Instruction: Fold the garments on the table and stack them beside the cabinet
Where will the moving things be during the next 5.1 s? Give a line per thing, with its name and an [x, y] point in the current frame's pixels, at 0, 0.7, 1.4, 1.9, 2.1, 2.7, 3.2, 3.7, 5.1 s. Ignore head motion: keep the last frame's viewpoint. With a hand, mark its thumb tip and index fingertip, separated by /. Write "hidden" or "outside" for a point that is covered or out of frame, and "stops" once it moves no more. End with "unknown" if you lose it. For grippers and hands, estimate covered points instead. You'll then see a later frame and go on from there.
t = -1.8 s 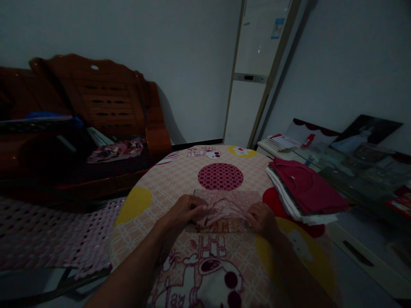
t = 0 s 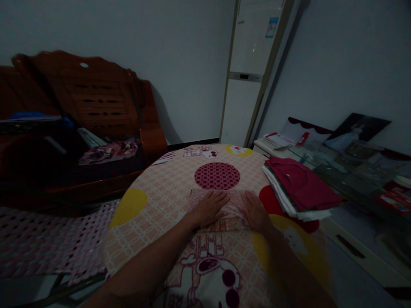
left hand: [226, 214]/[231, 199] [223, 220]/[232, 216] [229, 209]/[228, 215] [229, 206]/[227, 211] [229, 206]/[226, 212] [228, 205]/[225, 212] [234, 223]/[235, 226] [225, 204]/[229, 200] [225, 211]/[230, 203]
right hand: [242, 208]/[240, 195] [247, 216]/[237, 207] [243, 209]/[241, 206] [235, 215]/[234, 205] [241, 212]/[234, 207] [247, 206]/[246, 207] [250, 212]/[245, 211] [252, 213]/[246, 218] [249, 195]/[252, 194]

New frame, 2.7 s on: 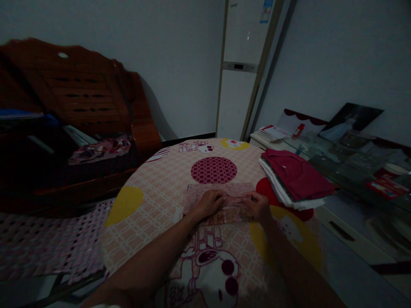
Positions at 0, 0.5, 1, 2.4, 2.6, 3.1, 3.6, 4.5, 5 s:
left hand: [225, 198]/[222, 206] [231, 216]/[233, 219] [222, 198]/[226, 194] [223, 205]/[227, 197] [222, 205]/[227, 197] [223, 206]/[230, 196] [223, 201]/[229, 191] [211, 195]/[215, 194] [212, 196]/[216, 194]
right hand: [244, 199]/[243, 199] [247, 204]/[242, 204] [249, 206]/[244, 210] [246, 188]/[249, 187] [247, 187]/[249, 185] [251, 186]/[253, 185] [235, 194]/[228, 188] [236, 196]/[231, 195] [237, 196]/[234, 198]

